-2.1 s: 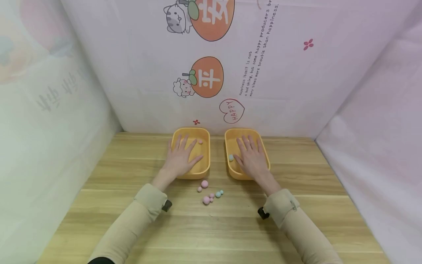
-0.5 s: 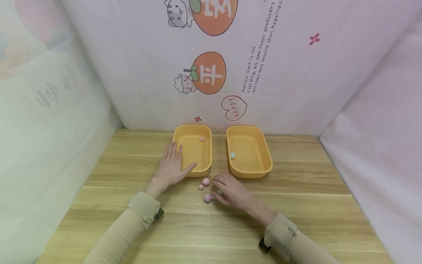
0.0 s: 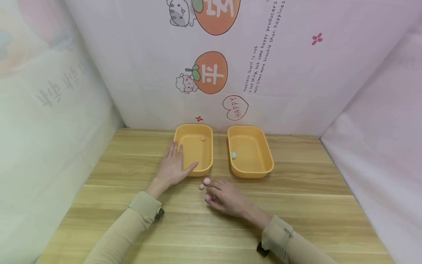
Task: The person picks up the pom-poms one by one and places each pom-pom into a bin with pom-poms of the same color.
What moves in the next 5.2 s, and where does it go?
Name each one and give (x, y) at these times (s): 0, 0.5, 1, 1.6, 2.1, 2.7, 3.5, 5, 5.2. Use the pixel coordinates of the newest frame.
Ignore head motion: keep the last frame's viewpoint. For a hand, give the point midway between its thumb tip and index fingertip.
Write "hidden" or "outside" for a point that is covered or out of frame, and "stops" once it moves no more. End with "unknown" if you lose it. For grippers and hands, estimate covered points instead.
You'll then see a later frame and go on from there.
large pink pom-pom: (208, 198) (207, 197) (208, 196) (207, 192) (207, 183) (212, 163) (211, 152) (202, 139) (202, 138)
right hand: (212, 198) (211, 198) (211, 198) (210, 192) (211, 183) (215, 166) (215, 153) (207, 140) (207, 140)

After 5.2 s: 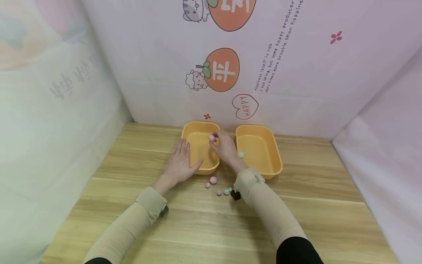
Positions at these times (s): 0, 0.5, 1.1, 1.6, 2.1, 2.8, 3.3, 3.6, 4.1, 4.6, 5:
large pink pom-pom: (212, 138) (194, 138) stops
right hand: (215, 139) (214, 139) (218, 142) (224, 149) (226, 158) (228, 171) (225, 178) (222, 180) (217, 180) stops

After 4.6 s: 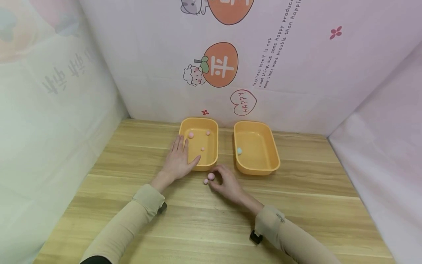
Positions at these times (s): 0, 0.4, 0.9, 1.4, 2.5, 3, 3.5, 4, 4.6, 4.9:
large pink pom-pom: (211, 176) (211, 176) (212, 176) (215, 174) (221, 170) (220, 166) (220, 158) (215, 149) (212, 143) (212, 141)
right hand: (213, 178) (213, 177) (213, 177) (217, 174) (222, 171) (222, 166) (221, 159) (217, 150) (214, 143) (215, 142)

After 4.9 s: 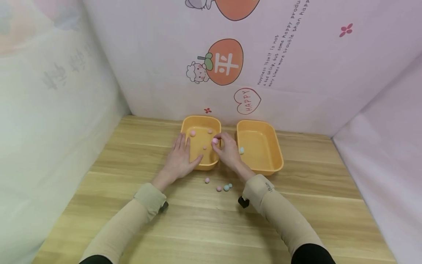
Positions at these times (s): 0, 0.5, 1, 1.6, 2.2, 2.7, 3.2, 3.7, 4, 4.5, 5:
right hand: (217, 141) (215, 138) (215, 137) (221, 142) (225, 156) (224, 166) (217, 176) (211, 179) (211, 179) (212, 182) (212, 183)

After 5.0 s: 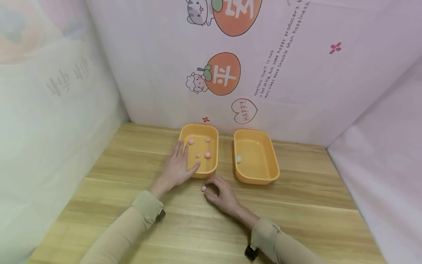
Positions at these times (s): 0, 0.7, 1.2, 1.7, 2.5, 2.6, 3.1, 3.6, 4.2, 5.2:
small pink pom-pom: (204, 188) (204, 189) (206, 188) (208, 187) (216, 182) (217, 182) (219, 180) (219, 176) (219, 165) (215, 150)
right hand: (209, 189) (207, 190) (208, 189) (210, 188) (218, 182) (219, 182) (221, 181) (222, 176) (221, 166) (216, 150)

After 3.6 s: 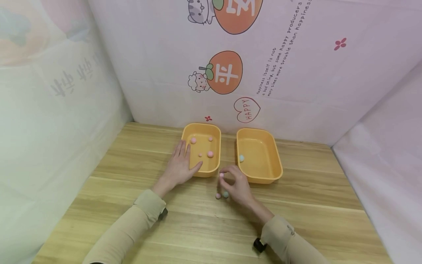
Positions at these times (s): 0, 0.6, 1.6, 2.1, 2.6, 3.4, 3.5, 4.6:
small pink pom-pom: (222, 175) (221, 164) (217, 150) (215, 146) hidden hidden hidden hidden
right hand: (224, 176) (224, 166) (218, 149) (217, 147) (217, 148) (218, 153) (219, 154) (225, 180)

